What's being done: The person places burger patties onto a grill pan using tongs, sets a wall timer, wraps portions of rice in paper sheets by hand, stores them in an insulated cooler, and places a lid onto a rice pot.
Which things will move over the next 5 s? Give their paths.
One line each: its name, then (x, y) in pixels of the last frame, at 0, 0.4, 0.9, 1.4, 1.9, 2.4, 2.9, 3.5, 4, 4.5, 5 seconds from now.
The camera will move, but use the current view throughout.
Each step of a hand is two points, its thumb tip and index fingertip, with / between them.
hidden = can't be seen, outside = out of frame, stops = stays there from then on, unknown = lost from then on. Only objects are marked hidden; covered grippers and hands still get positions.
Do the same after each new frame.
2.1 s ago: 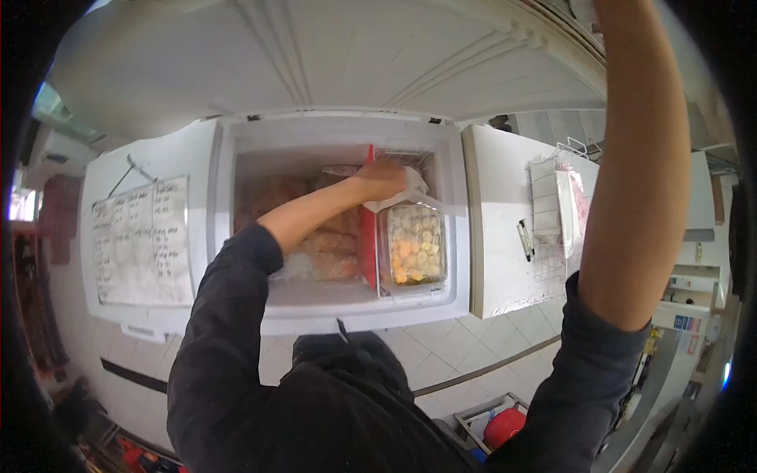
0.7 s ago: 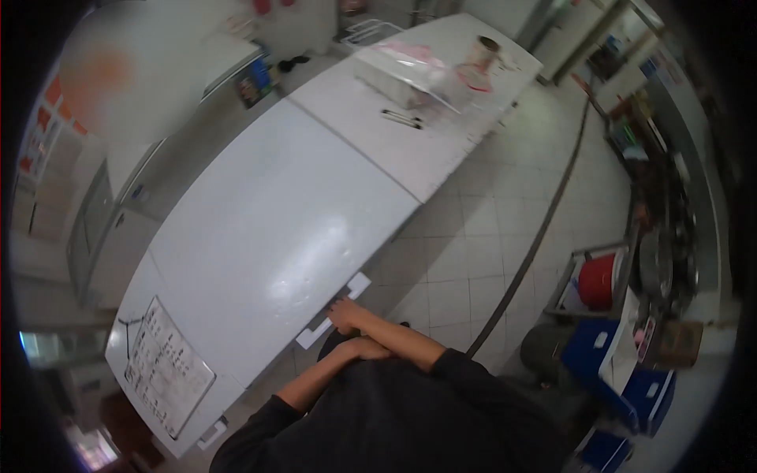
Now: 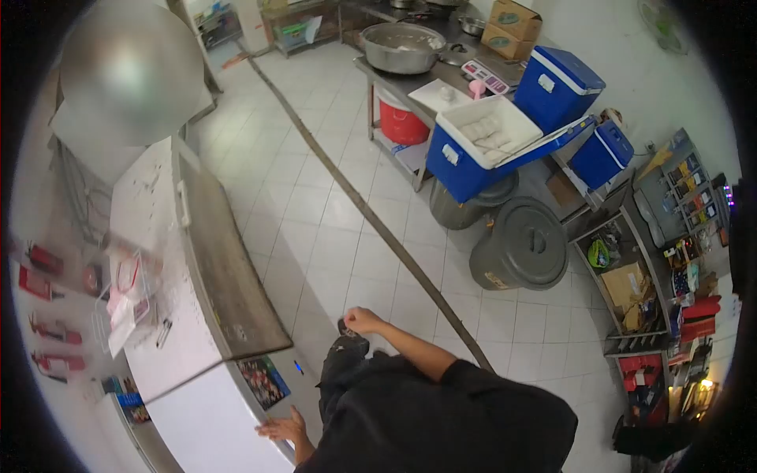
small translucent measuring cup: (446, 92) (446, 92) (446, 92) (446, 90) (447, 90) (457, 75) stops
left hand: (288, 404)/(257, 420) (295, 329)/(276, 333) (345, 132)/(340, 135) (389, 95)/(385, 101) (428, 86)/(432, 82) (423, 91)/(430, 88) (430, 88)/(430, 88) (432, 85)/(436, 82) (427, 81)/(430, 81) (435, 81)/(438, 81) (445, 84)/(449, 81)
right hand: (345, 323)/(345, 324) (385, 249)/(385, 253) (422, 100)/(427, 98) (449, 88)/(446, 83) (450, 85)/(448, 83) (459, 75)/(463, 69) (451, 81)/(457, 82) (455, 96)/(454, 98) (454, 97)/(456, 94) (461, 91)/(461, 92) (463, 92)/(464, 94)

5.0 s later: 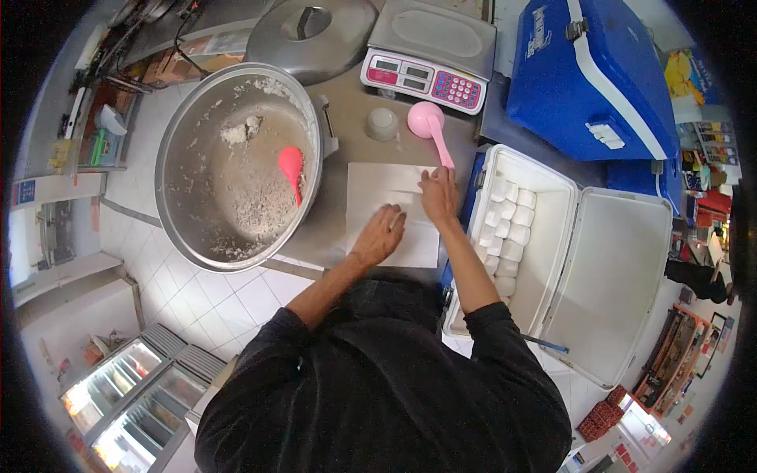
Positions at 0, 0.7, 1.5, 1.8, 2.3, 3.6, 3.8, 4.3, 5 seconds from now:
molded rice portion: (396, 215) (398, 207) (404, 217) (403, 216) (402, 207) (400, 210) (400, 207) (472, 274) (548, 273)
white paper wrapper: (402, 203) (411, 201) (406, 213) (405, 215) (402, 207) (400, 210) (400, 206) (473, 274) (549, 273)
left hand: (398, 229)/(399, 212) (404, 223)/(403, 200) (401, 232)/(407, 215) (396, 225)/(395, 207) (379, 212)/(385, 207) (379, 226)/(386, 201) (381, 228)/(387, 200) (468, 263)/(468, 272) (510, 196)/(503, 177)
right hand: (424, 182)/(427, 182) (406, 182)/(408, 177) (414, 222)/(412, 211) (411, 225)/(415, 215) (424, 222)/(425, 216) (395, 220)/(415, 209) (392, 211)/(415, 204) (464, 284)/(491, 271) (565, 281)/(555, 267)

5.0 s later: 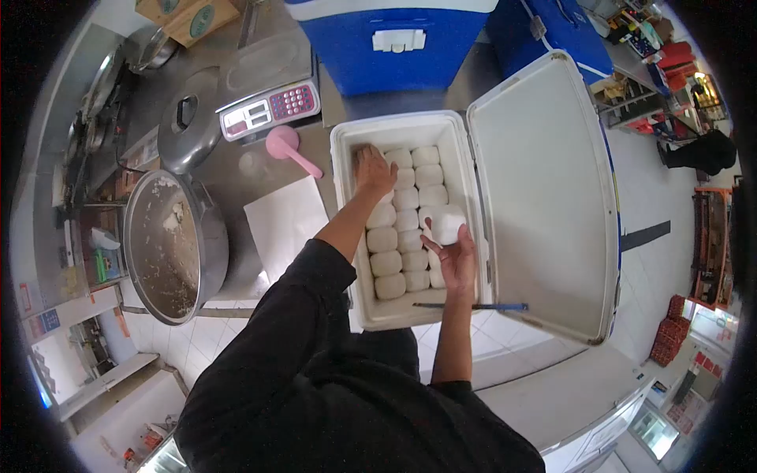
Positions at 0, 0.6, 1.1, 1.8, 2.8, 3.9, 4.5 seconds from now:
molded rice portion: (446, 225) (395, 155) (377, 155) (369, 156) hidden hidden hidden
white paper wrapper: (446, 225) (395, 155) (377, 155) (369, 156) hidden hidden hidden
left hand: (389, 165)/(373, 151) (391, 175)/(380, 163) (388, 183)/(375, 167) (350, 241)/(342, 218) unknown
right hand: (466, 226)/(451, 215) (396, 151)/(407, 147) (377, 148)/(386, 150) (387, 200)/(394, 203) (369, 233)/(374, 226) (265, 243)/(274, 234) (300, 265)/(306, 259)

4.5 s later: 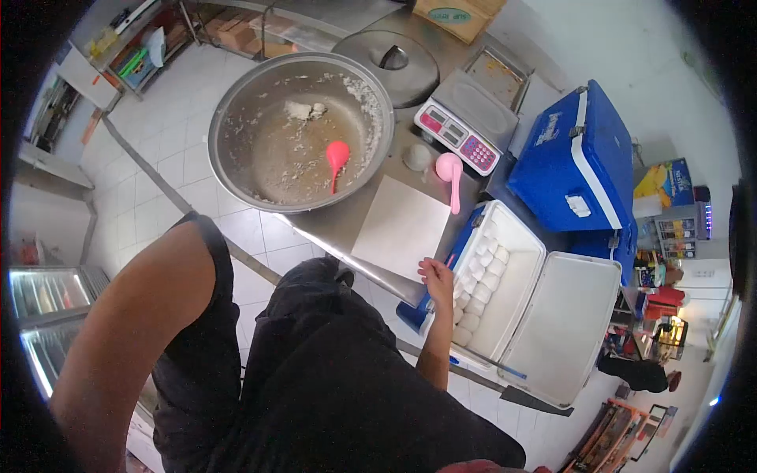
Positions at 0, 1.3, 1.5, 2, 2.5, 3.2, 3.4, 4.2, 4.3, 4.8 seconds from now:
small translucent measuring cup: (418, 156) (417, 156) (435, 172) (438, 178) (452, 187) (301, 324) (238, 378) outside outside hidden
light pink plastic scoop: (451, 174) (451, 172) (452, 166) (452, 169) (469, 177) (284, 313) (221, 375) outside outside outside
right hand: (425, 262)/(424, 260) (409, 161)/(432, 153) (425, 174)/(449, 167) (431, 182)/(448, 175) (451, 200)/(468, 186) (307, 349)/(301, 330) (246, 397)/(233, 381) outside outside outside

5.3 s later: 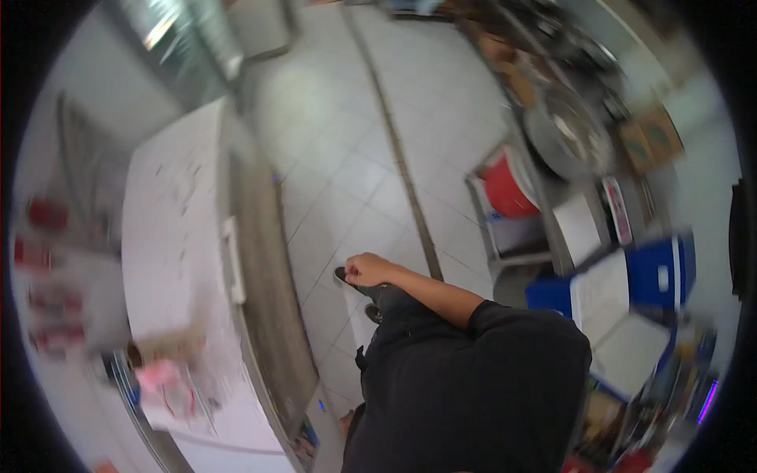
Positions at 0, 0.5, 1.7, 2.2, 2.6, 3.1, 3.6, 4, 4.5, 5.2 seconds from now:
coral red rice paddle: (574, 160) (574, 160) (568, 161) (578, 88) (410, 210) (144, 424) hidden hidden hidden hidden
left hand: (353, 394)/(359, 397) (351, 317)/(356, 323) (425, 186)/(421, 192) (425, 194)/(423, 200) (430, 207)/(433, 205) (160, 412)/(168, 413) (159, 339)/(149, 349) (427, 208)/(418, 198) (495, 150)/(491, 148) (438, 132)/(433, 135)
right hand: (349, 280)/(351, 273) (515, 230)/(517, 230) (566, 167)/(567, 166) (588, 104)/(582, 100) (442, 207)/(437, 210) (408, 231)/(407, 230) (457, 283)/(458, 287) (473, 252)/(472, 256) (554, 214)/(556, 216) (572, 213)/(573, 220)

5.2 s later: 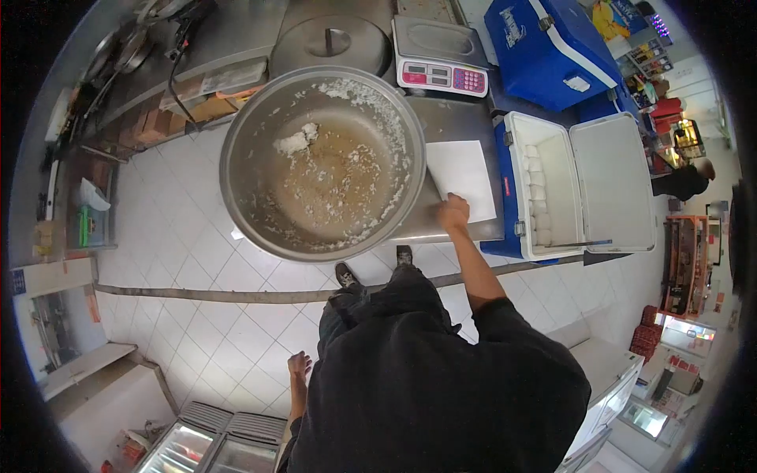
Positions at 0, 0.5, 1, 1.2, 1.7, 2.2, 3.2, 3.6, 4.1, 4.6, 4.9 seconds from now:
stack of white paper sheets: (461, 180) (477, 173) (465, 165) (451, 182) (467, 194) (450, 203) (454, 200) (454, 183) stops
clear plastic scrap: hidden hidden hidden hidden hidden hidden (450, 135) (529, 200) (570, 191) (569, 129) (573, 132)
left hand: (305, 352)/(307, 353) (349, 303)/(347, 305) (464, 208)/(455, 210) (462, 195)/(458, 198) (466, 194)/(464, 197) (449, 211)/(433, 204) (455, 209)/(434, 192) (526, 208)/(521, 206) (565, 188)/(562, 186) (569, 131)/(570, 129) (573, 138)/(574, 138)
right hand: (442, 204)/(450, 202) (480, 191)/(486, 184) (476, 196)/(478, 190) (470, 221)/(470, 208) (588, 159)/(589, 155) (420, 95)/(421, 89) (459, 144)/(459, 142) (533, 214)/(535, 212) (575, 209)/(578, 201) (658, 248)/(660, 250) (651, 243)/(649, 241)

